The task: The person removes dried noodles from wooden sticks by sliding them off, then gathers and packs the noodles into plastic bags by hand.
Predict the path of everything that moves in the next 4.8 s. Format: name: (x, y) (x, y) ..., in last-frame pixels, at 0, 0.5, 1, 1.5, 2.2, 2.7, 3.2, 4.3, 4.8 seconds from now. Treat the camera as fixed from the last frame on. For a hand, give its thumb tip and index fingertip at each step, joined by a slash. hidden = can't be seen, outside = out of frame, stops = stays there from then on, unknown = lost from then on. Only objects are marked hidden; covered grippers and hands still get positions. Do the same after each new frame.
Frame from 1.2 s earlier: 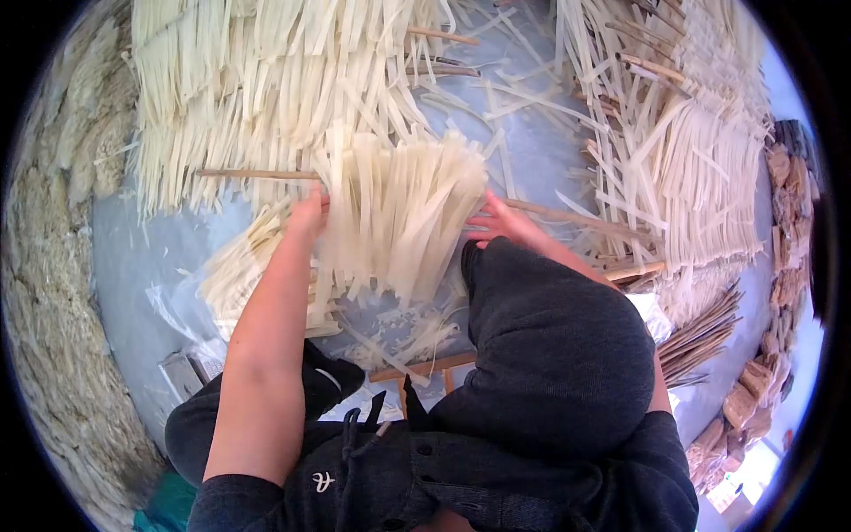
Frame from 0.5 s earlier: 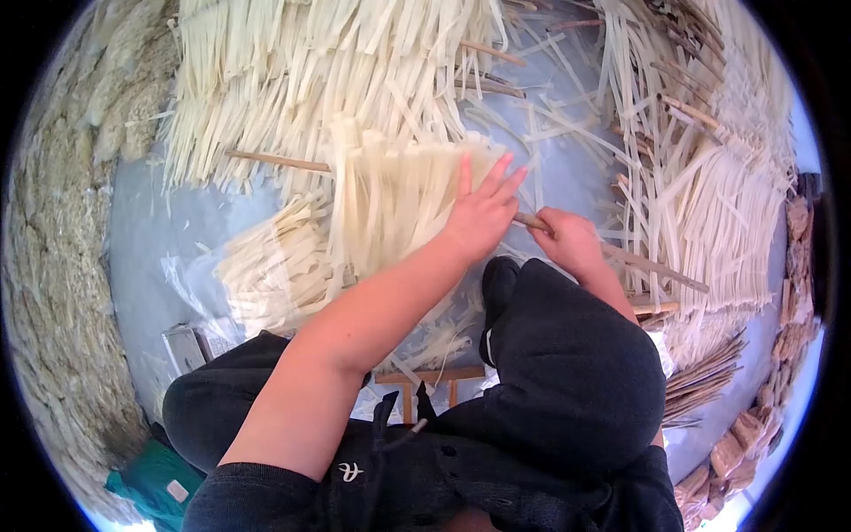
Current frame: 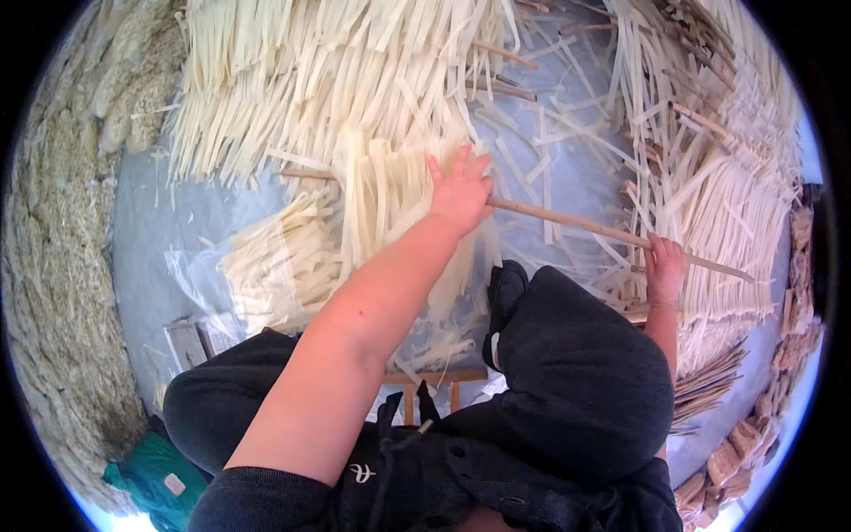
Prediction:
long wooden stick: (539, 213) (535, 225) (592, 246) (606, 240) (688, 277) (737, 440) hidden hidden hidden
bunch of dried flat noodles: (406, 215) (409, 225) (400, 229) (395, 234) (449, 445) (449, 445) (449, 445) (406, 229) (418, 237)
left hand: (488, 209)/(484, 196) (486, 225)/(485, 208) (473, 231)/(472, 212) (459, 231)/(459, 210) (604, 355)/(601, 332) outside/(652, 518) (481, 524)/(514, 458) (372, 216)/(341, 206) (417, 250)/(402, 230)
right hand: (647, 248)/(646, 234) (564, 238)/(557, 228) (557, 241)/(545, 230) (652, 252)/(645, 243) (756, 319)/(759, 302) (693, 477)/(698, 464) (593, 420)/(597, 416) (459, 244)/(473, 251) (427, 212)/(457, 207)

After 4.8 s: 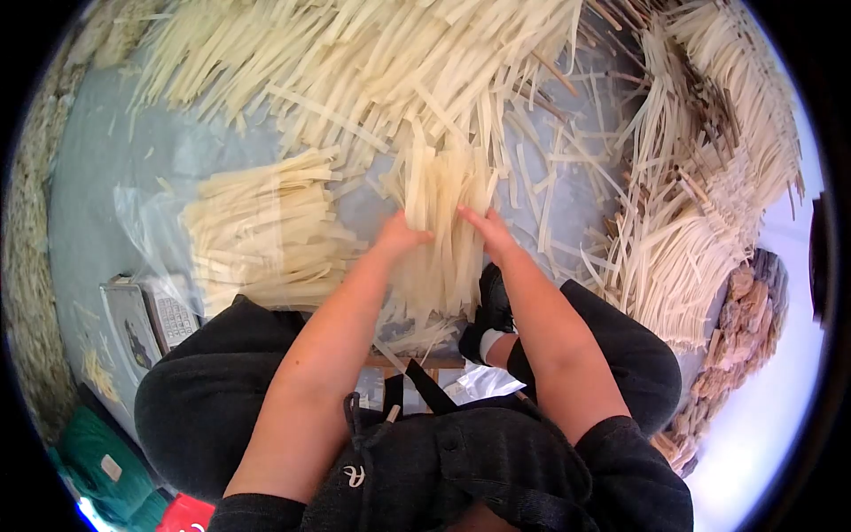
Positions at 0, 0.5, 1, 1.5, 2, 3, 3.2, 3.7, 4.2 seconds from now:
bunch of dried flat noodles: (443, 226) (429, 245) (417, 253) (424, 258) (420, 255) (445, 388) (460, 516) (444, 523) outside
left hand: (431, 238)/(411, 213) (424, 252)/(382, 238) (427, 250)/(387, 230) (414, 248)/(376, 234) (399, 242)/(372, 239) (441, 293)/(427, 239) (460, 434)/(412, 281) (420, 377)/(391, 249) (444, 368)/(470, 261)
right hand: (461, 204)/(475, 203) (459, 197)/(487, 172) (363, 205)/(378, 188) (418, 166)/(422, 166) (416, 254)/(411, 238) (446, 227)/(420, 218) (446, 298)/(390, 271) (421, 448)/(464, 294) (453, 474)/(422, 326)

